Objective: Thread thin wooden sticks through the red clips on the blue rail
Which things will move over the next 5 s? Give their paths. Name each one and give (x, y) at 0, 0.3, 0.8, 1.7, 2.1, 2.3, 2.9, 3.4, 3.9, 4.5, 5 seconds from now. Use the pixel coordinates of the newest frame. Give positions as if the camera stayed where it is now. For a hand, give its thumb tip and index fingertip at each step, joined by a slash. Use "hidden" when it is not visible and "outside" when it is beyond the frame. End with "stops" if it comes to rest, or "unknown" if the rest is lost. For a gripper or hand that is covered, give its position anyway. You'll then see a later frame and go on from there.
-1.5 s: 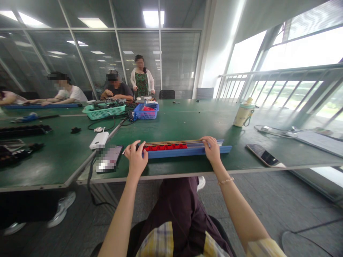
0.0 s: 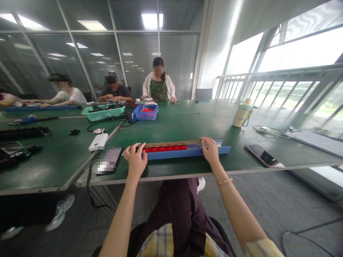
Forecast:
right hand: (203, 141)/(199, 139) (205, 140)/(202, 139) (209, 140)/(207, 140) (208, 140)/(206, 138) (213, 140)/(210, 139) (209, 140)/(207, 138) (206, 140)/(204, 139) (206, 141)/(203, 139) (206, 140)/(204, 137) (207, 140)/(204, 141) (211, 140)/(207, 140)

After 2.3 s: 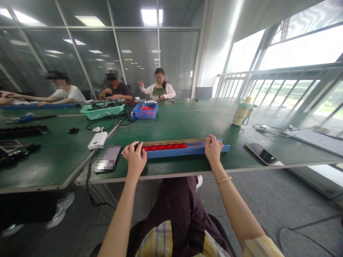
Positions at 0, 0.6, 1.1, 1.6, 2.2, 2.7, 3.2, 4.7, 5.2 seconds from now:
right hand: (208, 139)/(207, 136) (206, 139)/(204, 137) (205, 139)/(202, 137) (206, 139)/(204, 135) (207, 139)/(203, 140) (210, 138)/(206, 139) (211, 138)/(207, 138) (205, 139)/(199, 140) (206, 134)/(200, 134)

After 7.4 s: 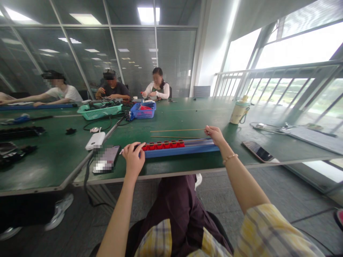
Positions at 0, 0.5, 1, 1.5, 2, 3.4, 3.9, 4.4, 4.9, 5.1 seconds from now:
right hand: (205, 126)/(205, 132) (201, 129)/(201, 134) (199, 132)/(200, 135) (201, 136)/(199, 137) (204, 138)/(199, 139) unknown

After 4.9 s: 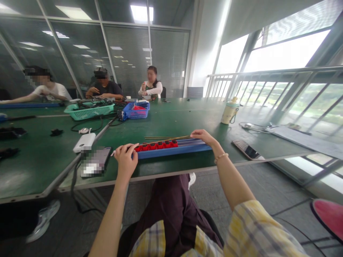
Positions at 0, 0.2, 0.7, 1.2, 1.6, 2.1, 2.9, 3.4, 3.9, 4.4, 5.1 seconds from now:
bunch of thin wooden sticks: (167, 138) (167, 138) (170, 136) (169, 136) (170, 137) (169, 137) (170, 138) (171, 138) (171, 135) (172, 132) (165, 134)
right hand: (191, 137)/(191, 138) (191, 135)/(192, 137) (198, 128)/(198, 133) (193, 130)/(195, 135) (189, 138)/(193, 139) (190, 140)/(192, 138) (190, 142)/(191, 140) (191, 142)/(191, 141) (189, 136)/(188, 136) (191, 130)/(189, 131) (196, 138)/(193, 142)

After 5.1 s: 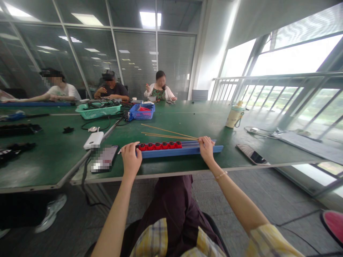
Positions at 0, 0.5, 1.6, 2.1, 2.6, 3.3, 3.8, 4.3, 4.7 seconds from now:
bunch of thin wooden sticks: (170, 134) (166, 141) (167, 140) stops

